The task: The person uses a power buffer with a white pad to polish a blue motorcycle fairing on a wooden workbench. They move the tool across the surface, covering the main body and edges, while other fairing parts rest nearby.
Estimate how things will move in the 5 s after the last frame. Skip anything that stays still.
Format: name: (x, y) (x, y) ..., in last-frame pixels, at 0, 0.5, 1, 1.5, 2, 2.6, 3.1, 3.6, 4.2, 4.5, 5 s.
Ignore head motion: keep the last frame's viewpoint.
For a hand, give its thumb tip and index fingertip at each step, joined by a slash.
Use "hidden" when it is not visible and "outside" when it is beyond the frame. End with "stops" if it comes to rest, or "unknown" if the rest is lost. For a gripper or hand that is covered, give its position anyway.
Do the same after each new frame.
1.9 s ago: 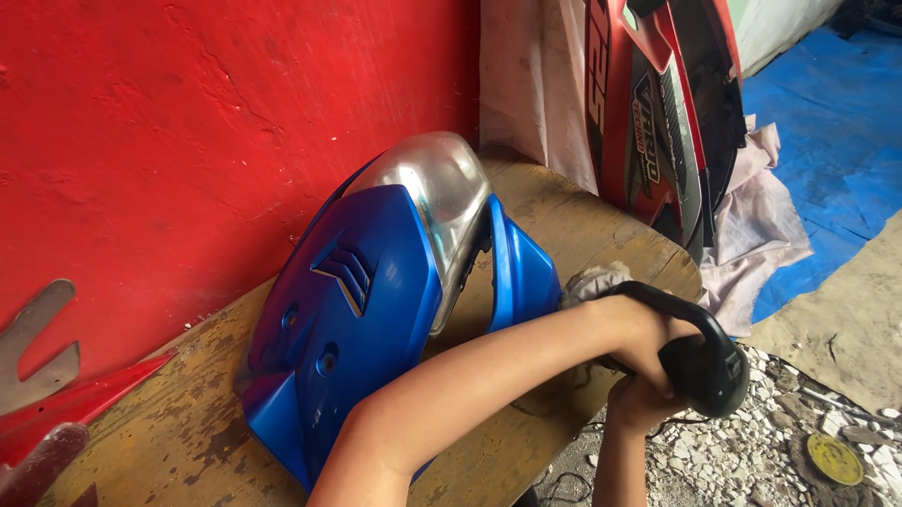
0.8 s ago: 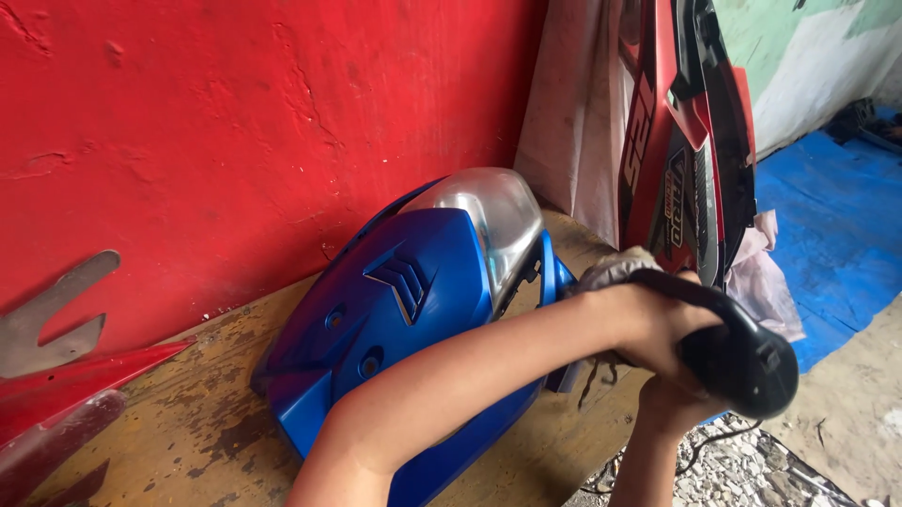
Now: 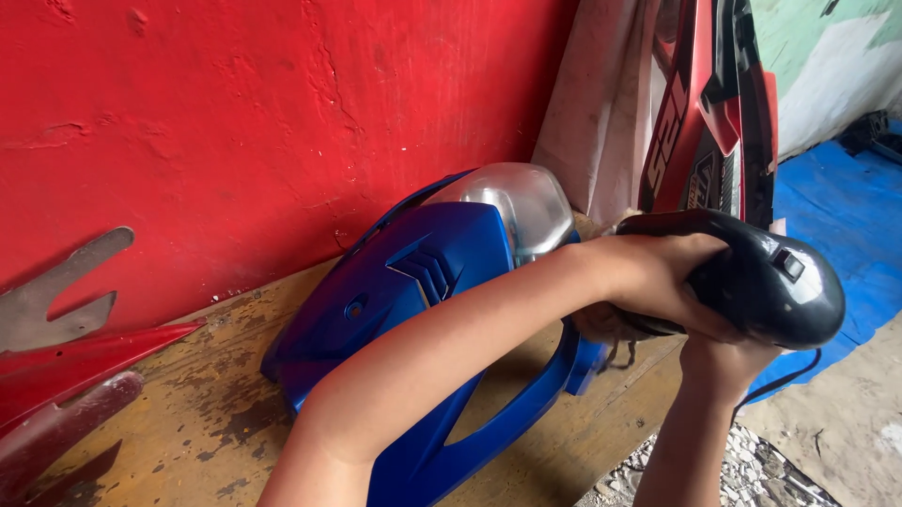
black power buffer with white pad: (712, 275) (654, 269) (648, 279) (609, 311) (584, 335) (564, 383) (559, 419) (518, 429) (485, 453) (517, 474) (486, 453)
left hand: (721, 339)/(746, 272) (658, 331)/(694, 245) (651, 345)/(677, 244) (607, 384)/(643, 278) (581, 413)/(620, 302) (564, 455)/(599, 368) outside/(624, 431) outside/(552, 420) outside/(482, 486) outside outside/(452, 479)
right hand: (695, 284)/(759, 255) (630, 288)/(688, 245) (625, 310)/(676, 251) (580, 339)/(653, 280) (561, 366)/(655, 312) (542, 428)/(621, 411) unknown

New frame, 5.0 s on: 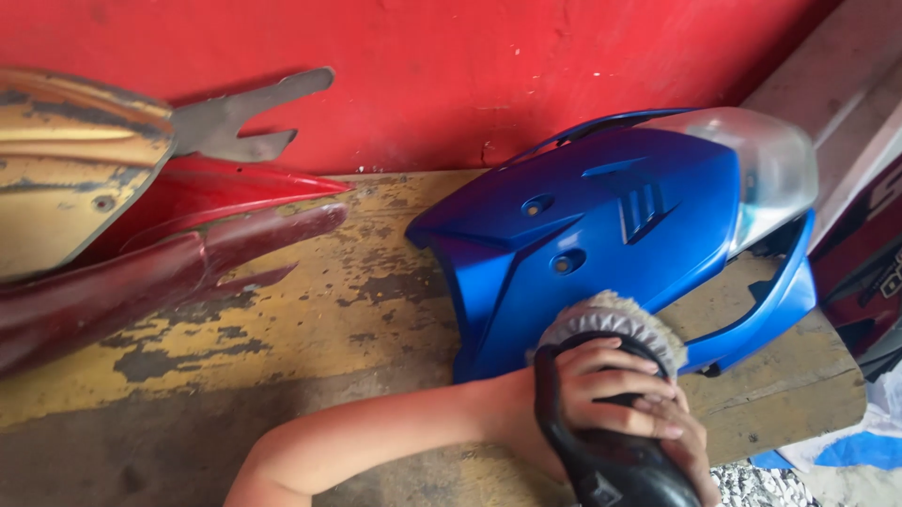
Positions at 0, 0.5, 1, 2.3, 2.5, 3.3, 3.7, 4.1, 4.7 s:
black power buffer with white pad: (616, 415) (580, 410) (536, 394) (435, 391) (438, 410) (498, 445) (557, 423) (552, 368) (494, 262)
left hand: (614, 486)/(661, 434) (581, 466)/(614, 400) (524, 450)/(555, 378) (469, 431)/(441, 358) (471, 451)/(438, 372) (510, 461)/(516, 436) (548, 482)/(578, 424) (541, 420)/(552, 342) (503, 314)/(490, 227)
right hand: (651, 418)/(645, 405) (616, 414)/(618, 392) (559, 386)/(571, 370) (421, 430)/(406, 375) (430, 442)/(408, 393) (508, 461)/(507, 451) (585, 436)/(586, 428) (569, 376)/(575, 349) (480, 285)/(510, 224)

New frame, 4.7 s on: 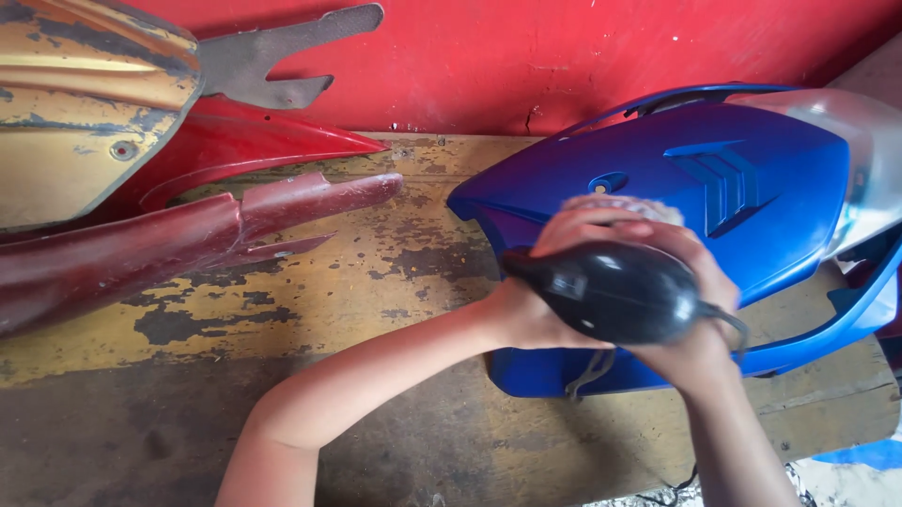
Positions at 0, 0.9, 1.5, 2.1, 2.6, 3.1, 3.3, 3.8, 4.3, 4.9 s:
black power buffer with white pad: (615, 282) (600, 228) (536, 159) (564, 169) (614, 224) (608, 273) (564, 281) (560, 335) (599, 357) (642, 306)
left hand: (621, 344)/(625, 243) (602, 282)/(610, 175) (560, 188)/(569, 149) (583, 214)/(588, 174) (625, 283)/(619, 174) (613, 332)/(614, 233) (583, 342)/(584, 248) (572, 383)/(572, 298) (610, 405)/(625, 327) (646, 371)/(674, 272)
right hand: (586, 303)/(638, 238) (563, 251)/(632, 179) (517, 174)/(545, 112) (543, 195)/(583, 115) (588, 262)/(632, 175) (582, 301)/(618, 227) (548, 310)/(576, 244) (550, 354)/(567, 311) (596, 368)/(625, 335) (629, 315)/(676, 274)

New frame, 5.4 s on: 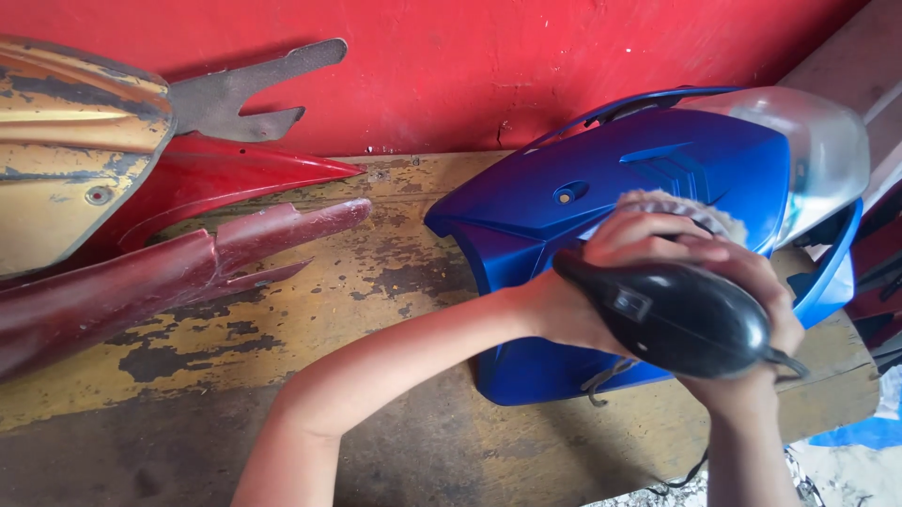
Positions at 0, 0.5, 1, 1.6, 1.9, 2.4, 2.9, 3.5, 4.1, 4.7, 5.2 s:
black power buffer with white pad: (676, 293) (679, 242) (666, 207) (601, 163) (562, 174) (541, 140) (522, 112) (487, 105) (481, 94) (557, 124) (610, 185)
left hand: (664, 358)/(702, 259) (657, 307)/(689, 211) (650, 271)/(662, 226) (606, 220)/(619, 132) (577, 222)/(593, 145) (561, 177)/(574, 124) (543, 143)/(555, 108) (506, 123)/(518, 94) (495, 103)/(504, 79) (579, 165)/(591, 113) (634, 234)/(645, 149)
right hand: (647, 305)/(707, 267) (629, 266)/(728, 211) (608, 256)/(717, 170) (567, 179)/(639, 118) (546, 194)/(595, 121) (521, 158)/(569, 85) (497, 129)/(543, 57) (468, 121)/(500, 43) (457, 106)/(484, 39) (538, 147)/(589, 66) (595, 209)/(660, 126)

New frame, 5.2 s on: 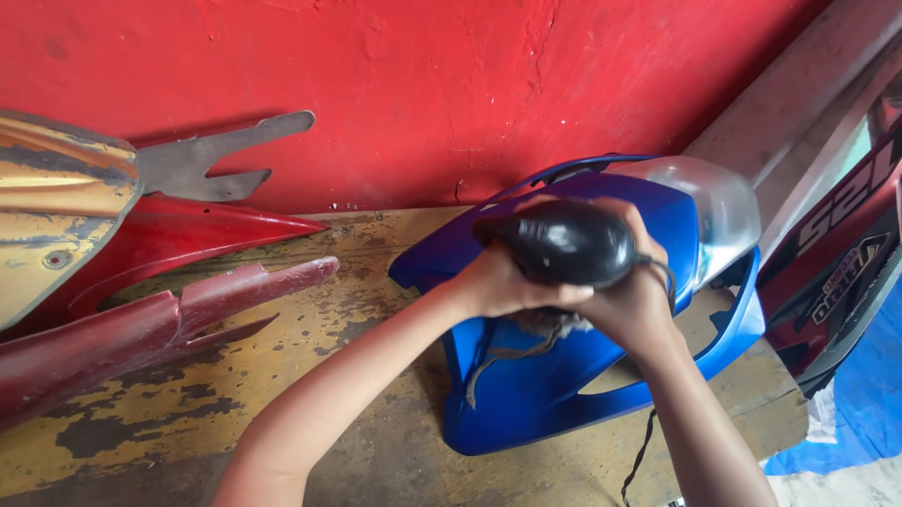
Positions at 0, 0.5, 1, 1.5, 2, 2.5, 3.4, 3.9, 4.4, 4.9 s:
black power buffer with white pad: (561, 253) (641, 303) (729, 308) (730, 343) (726, 384) (656, 390) (697, 477) (724, 490) (740, 498) outside
blue motorcycle fairing with headlight: (592, 335) (592, 335) (592, 335) (592, 335) (592, 335) (592, 335) (592, 335) (643, 289) (642, 328) (614, 325)
left hand: (585, 296)/(586, 222) (661, 365)/(672, 266) (745, 373)/(767, 277) (741, 406)/(752, 324) (727, 445)/(770, 363) (653, 455)/(683, 370) outside/(758, 492) (480, 298)/(476, 304) (511, 400)/(504, 388) (532, 451)/(508, 434)
right hand: (550, 274)/(597, 205) (618, 338)/(686, 261) (695, 344)/(762, 269) (699, 367)/(743, 304) (697, 402)/(755, 360) (634, 415)/(682, 360) (669, 489)/(706, 459) unknown

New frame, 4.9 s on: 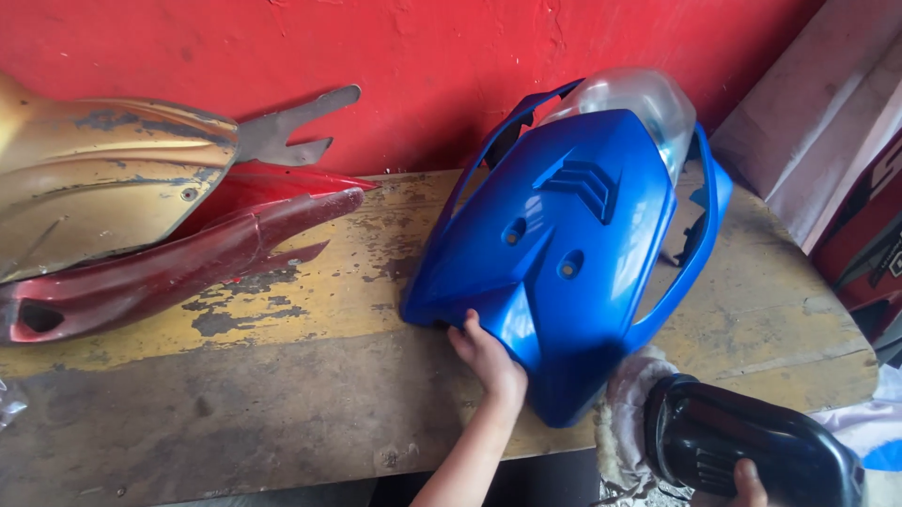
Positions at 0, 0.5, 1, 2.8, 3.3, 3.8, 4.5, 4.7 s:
black power buffer with white pad: (719, 439) (728, 434) (730, 428) (585, 289) (559, 272) (539, 258) (475, 229) (477, 227)
blue motorcycle fairing with headlight: (567, 228) (592, 239) (591, 221) stops
left hand: (469, 313)/(462, 309) (510, 338)/(494, 327) (516, 395)/(516, 378) (580, 350)/(609, 285) (556, 332)/(584, 266) (539, 307)/(552, 241) (466, 264)/(465, 205) (469, 267)/(468, 203)
right hand: (741, 468)/(749, 426) (750, 469)/(765, 432) (753, 458)/(770, 432) unknown

